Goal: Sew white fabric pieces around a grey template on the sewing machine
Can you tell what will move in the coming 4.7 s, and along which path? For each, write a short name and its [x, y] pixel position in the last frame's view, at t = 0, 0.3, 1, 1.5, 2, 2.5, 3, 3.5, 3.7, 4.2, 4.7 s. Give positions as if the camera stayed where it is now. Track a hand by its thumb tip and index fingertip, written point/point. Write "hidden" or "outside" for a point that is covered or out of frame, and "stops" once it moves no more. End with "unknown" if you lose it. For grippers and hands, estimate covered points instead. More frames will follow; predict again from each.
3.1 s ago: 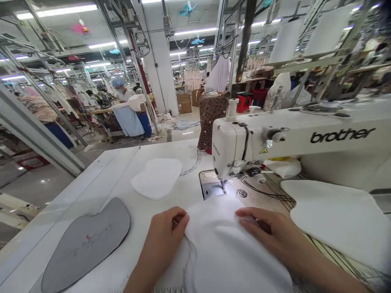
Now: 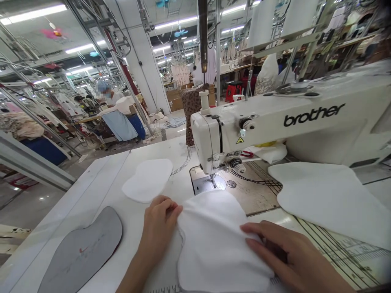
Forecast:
white fabric piece: [220, 244] [219, 243] [220, 243] [220, 239] [219, 241] [216, 243] [211, 244] [203, 238] [200, 234] [195, 237] [214, 238]
left hand: [178, 204]/[176, 216] [178, 202]/[179, 211] [185, 198]/[187, 207] [183, 237]/[183, 251] [182, 227]/[182, 241] [176, 230]/[177, 237] [200, 254]/[203, 227] [209, 249]/[213, 224] [220, 239]/[227, 217] [229, 222]/[239, 200] [240, 228]/[232, 200]
right hand: [249, 238]/[240, 233] [247, 233]/[239, 226] [247, 235]/[238, 226] [248, 237]/[239, 230] [247, 236]/[238, 229] [246, 234]/[238, 227] [260, 254]/[246, 237] [264, 256]/[251, 246] [266, 276]/[249, 251] [271, 273]/[249, 257] [249, 261]/[234, 230]

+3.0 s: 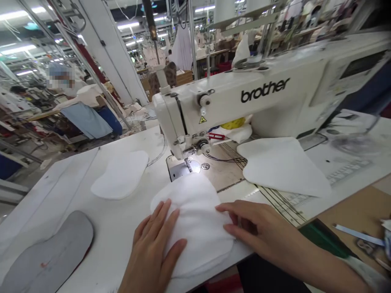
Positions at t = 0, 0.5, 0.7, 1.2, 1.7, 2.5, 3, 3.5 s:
white fabric piece: [194, 224] [187, 220] [184, 218] [179, 221] [197, 218] [199, 206] [200, 209] [203, 216]
grey curved template: [52, 259] [52, 259] [52, 259] [52, 259] [52, 259] [27, 283] [111, 251] [194, 219]
left hand: [177, 235]/[179, 210] [185, 229]/[188, 206] [195, 218]/[200, 197] [203, 201]/[211, 180] [211, 205]/[205, 181] [72, 259]/[73, 249] unknown
right hand: [227, 223]/[216, 211] [229, 223]/[219, 218] [228, 240]/[218, 222] [234, 235]/[218, 227] [218, 230]/[205, 208] [205, 210]/[192, 197] unknown

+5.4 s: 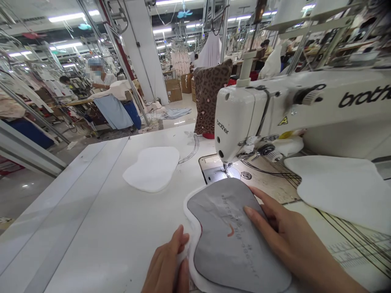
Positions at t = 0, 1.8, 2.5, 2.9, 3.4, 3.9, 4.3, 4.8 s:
white fabric piece: [229, 240] hidden [200, 226] [197, 226] [198, 227] [186, 204] [186, 197] [188, 196]
grey curved template: [235, 236] hidden [311, 253] [351, 278] [351, 264] [243, 176] [237, 169] [238, 167]

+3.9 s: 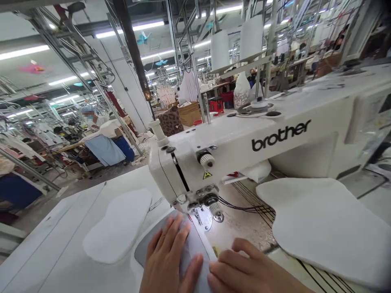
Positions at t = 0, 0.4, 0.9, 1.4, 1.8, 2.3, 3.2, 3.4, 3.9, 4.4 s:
white fabric piece: [174, 256] [172, 244] [175, 241] [171, 239] [166, 239] [163, 240] [161, 240] [161, 237] [160, 243] [161, 248]
grey curved template: [173, 254] [172, 242] [174, 238] [171, 233] [166, 231] [162, 232] [159, 233] [159, 231] [158, 239] [159, 246]
left hand: [191, 250]/[188, 226] [189, 229]/[191, 216] [190, 231]/[198, 227] [187, 227]/[196, 221] [192, 233]/[200, 231] [191, 230]/[198, 230] [188, 233]/[199, 227] [186, 233]/[197, 228] [188, 233]/[196, 230] [186, 234]/[192, 222]
right hand: [219, 265]/[214, 277] [208, 256]/[203, 251] [207, 255]/[209, 254] [207, 252]/[206, 246] [209, 240]/[206, 238] [213, 239]/[205, 240] [210, 240]/[200, 231] [211, 242]/[204, 242] [210, 242]/[207, 241] [211, 242]/[209, 244]

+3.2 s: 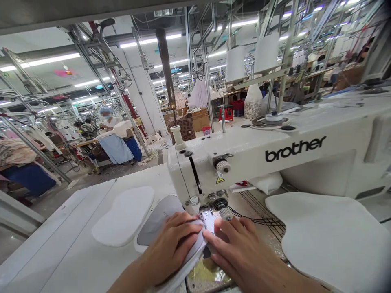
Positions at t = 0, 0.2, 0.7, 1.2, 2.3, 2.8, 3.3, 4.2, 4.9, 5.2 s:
white fabric piece: [168, 240] [168, 237] [167, 242] [168, 248] [174, 253] [175, 255] [177, 258] [178, 254] [174, 247] [173, 246]
grey curved template: [167, 233] [167, 231] [166, 238] [166, 246] [173, 252] [173, 254] [175, 257] [176, 252] [173, 244] [172, 243]
left hand: [194, 237]/[205, 232] [193, 237]/[204, 233] [194, 237]/[202, 235] [192, 237]/[198, 227] [193, 240]/[200, 224] [192, 242]/[198, 225] [192, 244]/[200, 225] [197, 245]/[200, 223] [197, 230]/[195, 217] [197, 238]/[205, 231]
right hand: [217, 247]/[207, 236] [217, 249]/[210, 248] [217, 249]/[213, 247] [217, 249]/[215, 250] [221, 249]/[217, 254] [218, 248]/[221, 256] [222, 253]/[219, 261] [224, 253]/[222, 263] [222, 244]/[212, 245] [219, 250]/[216, 253]

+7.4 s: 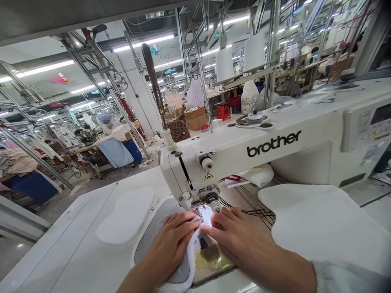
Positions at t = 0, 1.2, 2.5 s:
white fabric piece: [164, 246] [181, 257] [194, 266]
grey curved template: [164, 244] [181, 257] [193, 266]
left hand: [192, 230]/[203, 223] [189, 237]/[201, 222] [194, 238]/[199, 222]
right hand: [218, 233]/[206, 233] [213, 237]/[209, 239] [217, 246]/[227, 256]

